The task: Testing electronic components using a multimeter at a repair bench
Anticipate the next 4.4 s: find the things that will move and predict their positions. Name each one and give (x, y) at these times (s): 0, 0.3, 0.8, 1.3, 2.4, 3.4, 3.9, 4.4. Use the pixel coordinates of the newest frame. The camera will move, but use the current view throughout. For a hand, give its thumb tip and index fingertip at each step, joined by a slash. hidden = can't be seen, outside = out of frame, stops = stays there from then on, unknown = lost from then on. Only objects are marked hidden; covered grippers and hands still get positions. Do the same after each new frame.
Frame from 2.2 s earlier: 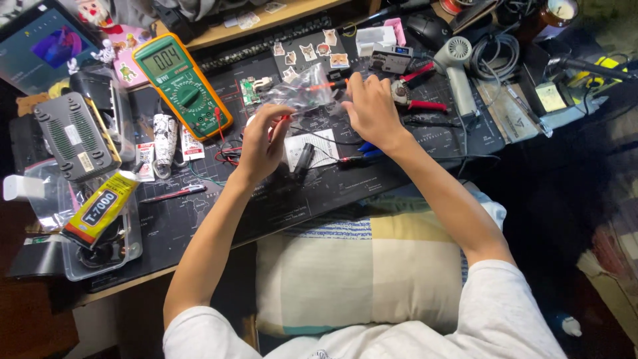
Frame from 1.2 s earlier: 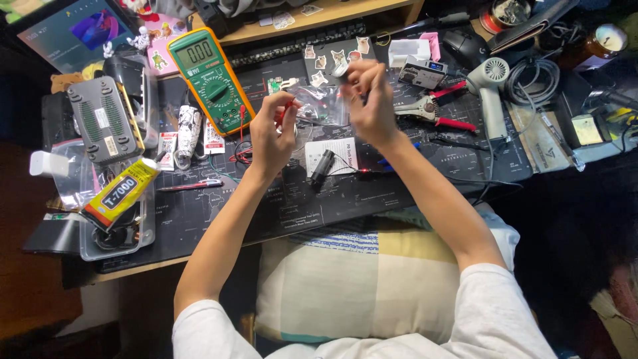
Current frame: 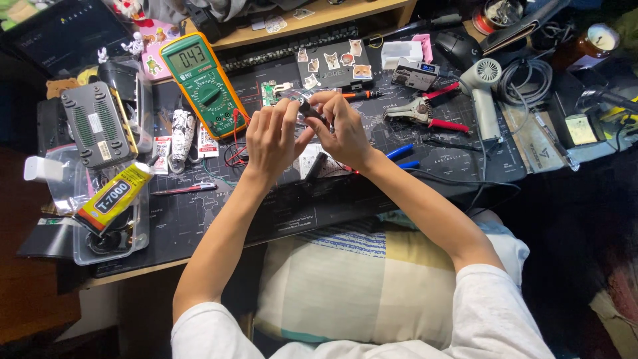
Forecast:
gray cylindrical battery: (306, 107) (301, 108) (285, 105) (280, 103) stops
left hand: (316, 124)/(298, 102) (317, 124)/(285, 94) (303, 119)/(271, 93) (296, 120)/(268, 95) stops
right hand: (306, 118)/(329, 125) (316, 110)/(328, 114) (322, 118)/(311, 117) (306, 120)/(296, 111) (305, 119)/(292, 109) stops

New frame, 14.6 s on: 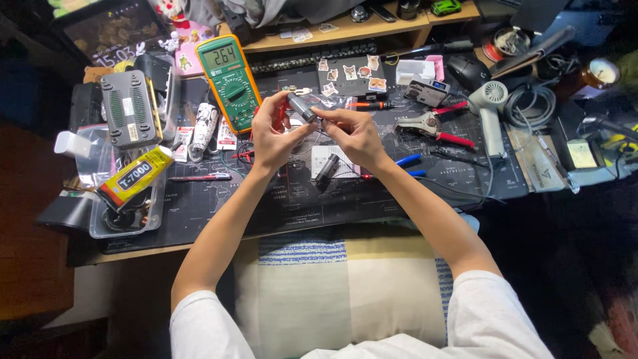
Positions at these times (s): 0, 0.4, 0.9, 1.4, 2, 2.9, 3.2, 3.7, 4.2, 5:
gray cylindrical battery: (301, 108) (301, 107) (301, 107) (301, 107) (301, 107) (301, 109) (303, 109) (313, 99) (338, 101) (331, 112)
red multimeter probe: (281, 117) (282, 116) (281, 116) (280, 115) (281, 115) (281, 117) (281, 118) (289, 116) (227, 98) hidden
black multimeter probe: (333, 124) (334, 123) (333, 124) (332, 124) (334, 123) (335, 125) (336, 124) (347, 116) (358, 107) (356, 114)
left hand: (317, 124)/(292, 93) (317, 123)/(292, 93) (316, 123)/(291, 93) (316, 123)/(291, 94) (316, 124)/(291, 95) (317, 124)/(291, 94) (319, 125)/(293, 92) (325, 136)/(296, 90) (243, 98)/(233, 93) (247, 91)/(244, 99)
right hand: (324, 123)/(315, 108) (322, 122)/(313, 108) (322, 121)/(313, 108) (322, 121)/(313, 107) (322, 123)/(312, 107) (324, 123)/(315, 107) (326, 126)/(317, 108) (322, 105)/(318, 104) (342, 100)/(328, 91) (335, 109)/(322, 100)

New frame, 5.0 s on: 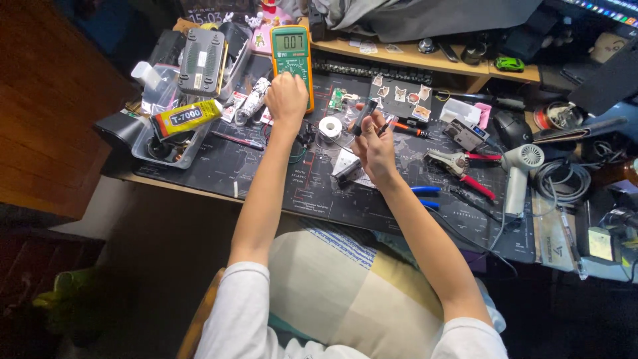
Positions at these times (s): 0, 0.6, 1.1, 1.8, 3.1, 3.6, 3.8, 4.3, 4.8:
gray cylindrical battery: (363, 117) (363, 119) (360, 120) (361, 119) (359, 120) (358, 119) (356, 120) (357, 119) (375, 105)
left hand: (298, 78)/(293, 85) (302, 79)/(289, 84) (297, 78)/(292, 87) (298, 74)/(291, 79) (296, 75)/(294, 82) (303, 78)/(295, 84) (300, 74)/(293, 86) (301, 76)/(295, 86) (358, 98)/(368, 90)
right hand: (367, 115)/(358, 104) (366, 117)/(358, 105) (363, 119)/(355, 106) (365, 122)/(353, 109) (362, 122)/(352, 107) (361, 118)/(354, 106) (359, 120)/(352, 107) (360, 119)/(354, 106) (369, 112)/(377, 96)

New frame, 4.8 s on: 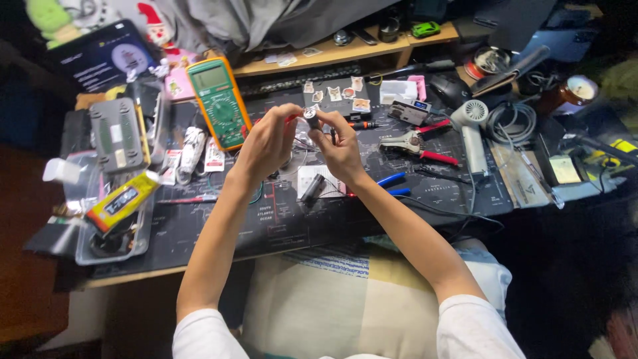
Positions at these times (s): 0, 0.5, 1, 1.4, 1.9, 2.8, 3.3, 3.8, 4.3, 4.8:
gray cylindrical battery: (313, 121) (316, 122) (313, 125) (295, 119) (287, 116) (278, 120) (144, 102) stops
red multimeter probe: (291, 121) (283, 122) (276, 124) (269, 125) (266, 128) (262, 132) (180, 125) stops
black multimeter probe: (333, 134) (332, 137) (330, 140) (317, 131) (306, 132) (292, 142) (142, 116) (148, 116) stops
left hand: (293, 122)/(299, 112) (290, 128)/(303, 115) (318, 141)/(303, 114) (310, 135)/(284, 105) (299, 129)/(277, 104) (280, 127)/(277, 111) (114, 119)/(168, 103) (121, 115)/(170, 103) (116, 119)/(167, 105) (120, 117)/(167, 108)
right hand: (310, 130)/(311, 112) (310, 128)/(311, 110) (307, 133)/(307, 115) (324, 125)/(305, 111) (308, 134)/(296, 119) (302, 141)/(294, 125) (234, 116)/(245, 123) (220, 106)/(235, 110) (219, 112)/(238, 112) (223, 111)/(235, 113)

